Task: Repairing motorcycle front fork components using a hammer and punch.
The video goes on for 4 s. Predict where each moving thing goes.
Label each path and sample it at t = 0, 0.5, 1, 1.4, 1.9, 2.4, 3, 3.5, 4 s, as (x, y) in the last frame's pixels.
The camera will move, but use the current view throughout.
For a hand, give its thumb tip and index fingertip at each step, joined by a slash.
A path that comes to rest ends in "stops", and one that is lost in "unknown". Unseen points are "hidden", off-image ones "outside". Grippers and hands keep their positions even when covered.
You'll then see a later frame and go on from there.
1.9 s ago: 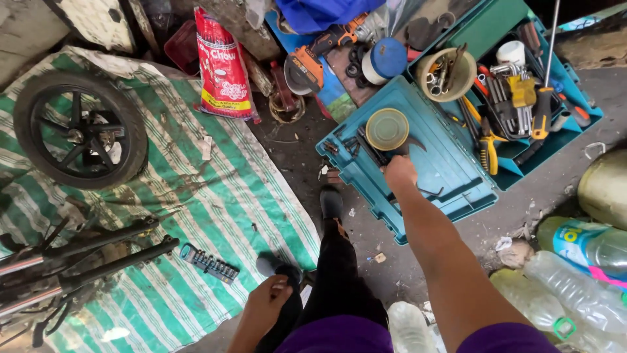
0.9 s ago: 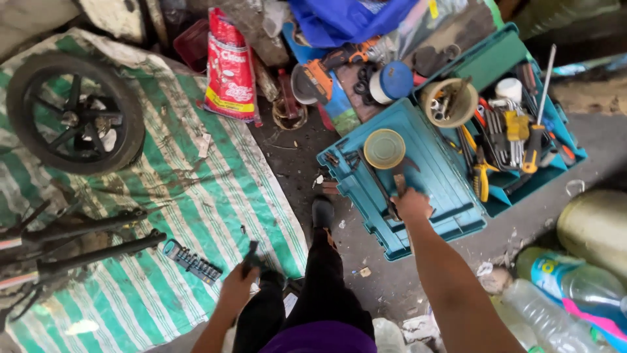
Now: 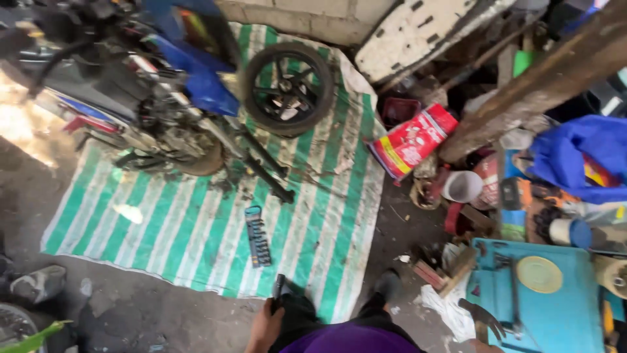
claw hammer with wooden handle: (482, 328) (405, 257) (332, 191) (288, 121) (239, 124) (188, 46) outside outside outside
black tubular metal punch: (276, 294) (175, 271) outside outside outside outside (120, 3) (116, 8) (120, 1)
left hand: (284, 307)/(276, 297) (179, 263)/(179, 261) outside outside outside outside outside outside/(102, 6) outside/(98, 8)

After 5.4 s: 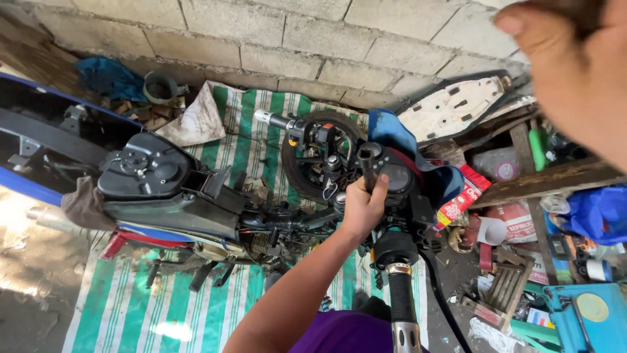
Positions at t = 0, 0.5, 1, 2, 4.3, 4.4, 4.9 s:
claw hammer with wooden handle: (580, 14) (459, 34) (416, 103) (419, 99) hidden (592, 210) (508, 346)
black tubular metal punch: (369, 179) (368, 178) (364, 177) (367, 180) (356, 184) (355, 181) hidden
left hand: (385, 178)/(372, 198) (383, 176)/(371, 198) (381, 177)/(371, 198) (382, 177)/(372, 199) (368, 186)/(365, 198) (361, 182)/(361, 197) (194, 226)/(194, 226)
right hand: (490, 28)/(522, 15) (455, 81)/(454, 37) (447, 120)/(450, 85) (469, 87)/(456, 84) unknown

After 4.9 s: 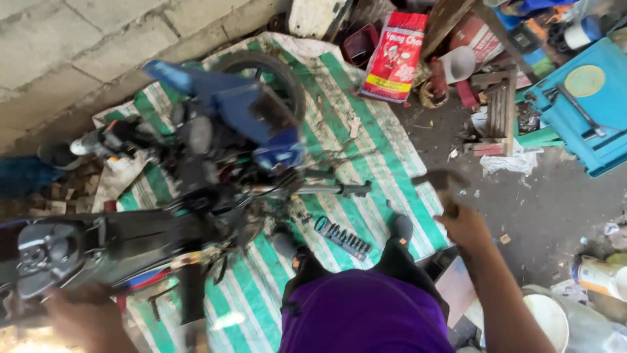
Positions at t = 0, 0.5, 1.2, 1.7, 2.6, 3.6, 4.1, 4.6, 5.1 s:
claw hammer with wooden handle: (449, 203) (502, 239) (546, 236) (553, 225) (606, 140) (616, 139) (616, 139) hidden hidden
black tubular metal punch: hidden hidden (542, 152) (605, 89) (614, 85) (614, 85) hidden hidden hidden
left hand: (92, 284)/(87, 287) (356, 254)/(358, 271) (534, 158)/(520, 166) (598, 99)/(586, 111) (483, 166)/(490, 160) (418, 262)/(411, 265) (387, 273)/(384, 271) (337, 272)/(338, 271) (325, 201)/(312, 194)
right hand: (435, 218)/(447, 221) (512, 241)/(515, 240) (562, 215)/(559, 216) (570, 211)/(568, 216) outside (523, 232)/(521, 233) (501, 235)/(503, 241) (410, 236)/(407, 230) (361, 199)/(356, 180)

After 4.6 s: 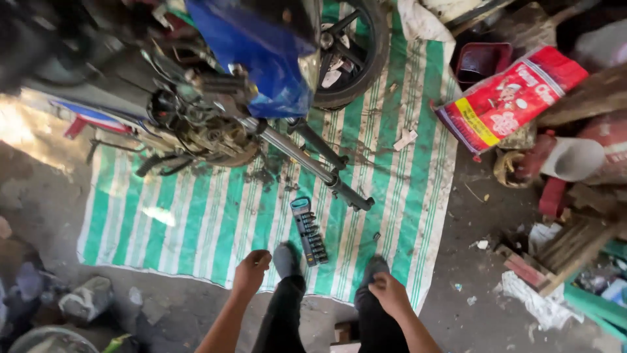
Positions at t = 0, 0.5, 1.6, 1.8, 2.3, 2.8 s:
chrome and black front fork leg: (325, 176) (325, 176) (337, 120) stops
left hand: (266, 257)/(270, 256) (312, 180)/(306, 164) (339, 157)/(333, 165) (343, 156)/(332, 165) stops
right hand: (369, 284)/(373, 276) (356, 211)/(365, 189) (350, 189)/(355, 173) (353, 187)/(354, 179) (351, 190)/(353, 183) (355, 186)/(359, 171)

